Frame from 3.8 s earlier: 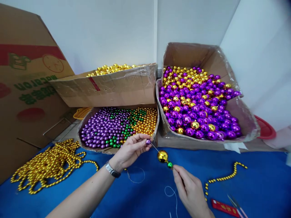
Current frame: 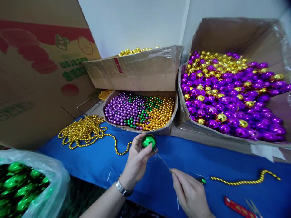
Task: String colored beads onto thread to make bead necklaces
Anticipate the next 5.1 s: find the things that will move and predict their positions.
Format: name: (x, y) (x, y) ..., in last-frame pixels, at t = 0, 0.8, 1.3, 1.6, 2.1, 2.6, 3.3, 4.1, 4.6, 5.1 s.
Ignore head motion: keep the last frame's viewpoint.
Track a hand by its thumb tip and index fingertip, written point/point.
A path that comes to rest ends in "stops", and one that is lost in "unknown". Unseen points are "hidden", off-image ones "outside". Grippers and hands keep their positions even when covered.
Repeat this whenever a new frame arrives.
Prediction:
long beading needle: (164, 162) (163, 151) (168, 145) (168, 144) (166, 145) (179, 163) (192, 135) (187, 143) (176, 147) (176, 149)
large green bead: (149, 143) (168, 159) (173, 154) (172, 153) (170, 154) (168, 155) (179, 165) (180, 163) (176, 172) (176, 172)
small gold bead: hidden hidden hidden (156, 118) (157, 132) (164, 147) (178, 160) (183, 158) (173, 174) (173, 174)
large purple bead: hidden hidden hidden hidden hidden hidden (198, 110) (183, 115) (165, 126) (168, 133)
left hand: (151, 146)/(146, 136) (165, 162)/(163, 142) (153, 125)/(152, 126) (157, 118)/(160, 118) (158, 131)/(159, 131) (169, 145)/(168, 146) (202, 106)/(203, 114) (183, 113)/(183, 111) (166, 124)/(164, 120) (170, 134)/(166, 127)
right hand: (176, 178)/(171, 171) (179, 171)/(173, 168) (185, 169)/(179, 166) (186, 170)/(179, 166) (186, 171)/(179, 167) (184, 166)/(179, 163) (198, 153)/(189, 154) (202, 164)/(194, 161) (190, 167)/(183, 163) (189, 167)/(181, 162)

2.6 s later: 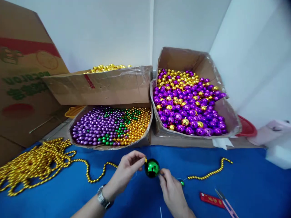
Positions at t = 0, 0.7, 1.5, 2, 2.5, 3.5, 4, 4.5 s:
long beading needle: (159, 174) (166, 143) (162, 151) (154, 158) (153, 160) (152, 168) (151, 170) (150, 170)
large green bead: (152, 168) (162, 176) (164, 173) (161, 184) stops
small gold bead: (146, 160) (161, 171) (164, 167) (157, 188) stops
large purple bead: hidden (164, 121) (154, 127) (140, 139) (143, 145) (139, 155) (137, 158) (136, 158)
left hand: (145, 158)/(145, 159) (166, 118)/(169, 124) (154, 125)/(154, 122) (140, 137)/(139, 134) (144, 147)/(141, 140) (143, 159)/(137, 150) (140, 162)/(135, 152) (139, 162)/(136, 151)
right hand: (163, 176)/(159, 174) (171, 160)/(165, 162) (176, 169)/(169, 168) (167, 176)/(161, 173) (166, 176)/(160, 172) (164, 181)/(157, 176) (161, 181)/(156, 179) (159, 182)/(154, 179)

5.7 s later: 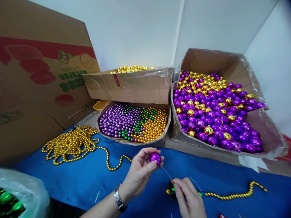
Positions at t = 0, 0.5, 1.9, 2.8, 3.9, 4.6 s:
long beading needle: (166, 173) (165, 174) (164, 162) (183, 150) (184, 149) (168, 153)
large green bead: (171, 189) (171, 189) (171, 189) (181, 191) (185, 193) (185, 195)
small gold bead: (168, 192) (168, 192) (168, 192) (182, 198) (189, 201) (189, 204)
large purple bead: (155, 159) (157, 163) (170, 171) (190, 167) (192, 167) (180, 168)
small green bead: hidden hidden (153, 145) (187, 158) (188, 158) (173, 159)
large gold bead: hidden hidden hidden hidden (217, 129) (160, 140)
left hand: (158, 162)/(157, 152) (160, 168)/(160, 156) (153, 142)/(157, 143) (220, 128)/(216, 123) (219, 133)/(221, 128) (158, 134)/(162, 134)
right hand: (177, 188)/(171, 183) (175, 188)/(170, 182) (180, 186)/(173, 181) (199, 180)/(191, 181) (200, 180)/(192, 180) (191, 182)/(184, 176)

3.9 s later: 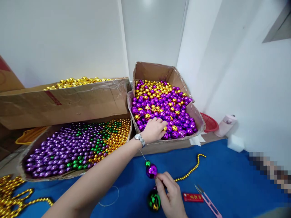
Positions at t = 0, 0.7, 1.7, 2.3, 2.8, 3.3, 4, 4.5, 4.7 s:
long beading needle: (144, 157) (130, 167) (130, 173) (130, 178) (127, 163) (124, 165) (120, 167) stops
large green bead: (155, 200) (152, 202) (147, 206) stops
small gold bead: (155, 207) (151, 211) (136, 214) (136, 214) (134, 211) (136, 213) (135, 211) (138, 211) (137, 210)
large purple bead: (152, 171) (142, 177) (138, 182) (137, 185) (143, 185) (142, 185) (139, 184) (141, 184) (138, 183)
small green bead: (148, 163) (135, 171) (133, 177) (131, 180) (139, 178) (136, 179) (133, 178) (134, 179) (132, 179)
large gold bead: (165, 128) (116, 158) (119, 170) (119, 175) (134, 170) (130, 172) (125, 171) (126, 174) (122, 174)
small purple bead: hidden hidden hidden hidden hidden hidden (111, 162) (110, 167) (113, 170)
left hand: (166, 131)/(167, 126) (112, 153)/(118, 150) (120, 172)/(122, 161) (121, 177)/(120, 167) (103, 158)/(109, 153) (111, 150)/(111, 148) (110, 162)/(111, 159) (113, 168)/(111, 162) (115, 170)/(115, 167)
right hand: (159, 180)/(153, 184) (153, 187)/(147, 184) (146, 189)/(144, 191) (145, 192)/(143, 189) (148, 187)/(146, 179) stops

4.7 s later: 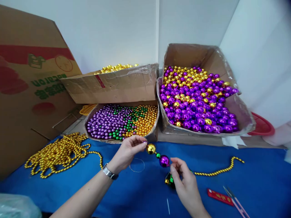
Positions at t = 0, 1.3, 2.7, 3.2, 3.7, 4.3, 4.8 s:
long beading needle: (148, 144) (152, 125) hidden hidden outside (178, 67) hidden
large green bead: (171, 180) (175, 162) stops
small green bead: (158, 156) hidden (164, 139) stops
large gold bead: (151, 149) (161, 154) (172, 116) (187, 121) (190, 131) (190, 141) (197, 151)
small purple bead: (145, 144) hidden (183, 107) (190, 114) (194, 123) (195, 134) (199, 144)
left hand: (147, 144)/(146, 142) (149, 114)/(149, 114) (177, 118)/(177, 110) (188, 130)/(187, 122) (180, 141)/(181, 136) (198, 136)/(197, 138) (186, 152)/(184, 137)
right hand: (173, 168)/(170, 161) (161, 140)/(155, 141) unknown

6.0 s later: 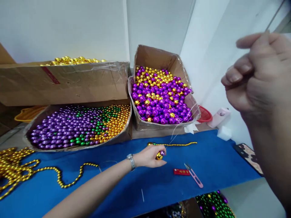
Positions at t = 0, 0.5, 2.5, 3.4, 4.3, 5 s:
long beading needle: (276, 15) (234, 93) (119, 167) (124, 168) (125, 169) (130, 172)
large gold bead: (159, 156) hidden (127, 160) stops
small purple bead: (162, 153) (145, 164) (136, 162) stops
large green bead: hidden hidden outside (101, 162) (98, 158) (114, 167)
left hand: (166, 164)/(165, 156) (146, 166)/(142, 164) outside/(7, 159) (103, 167)/(102, 150) (89, 155)/(100, 150) (107, 168)/(113, 155)
right hand: (257, 37)/(247, 42) (225, 115)/(219, 114) (136, 180)/(127, 176) (141, 181)/(134, 176) (145, 179)/(137, 174) (140, 180)/(134, 178)

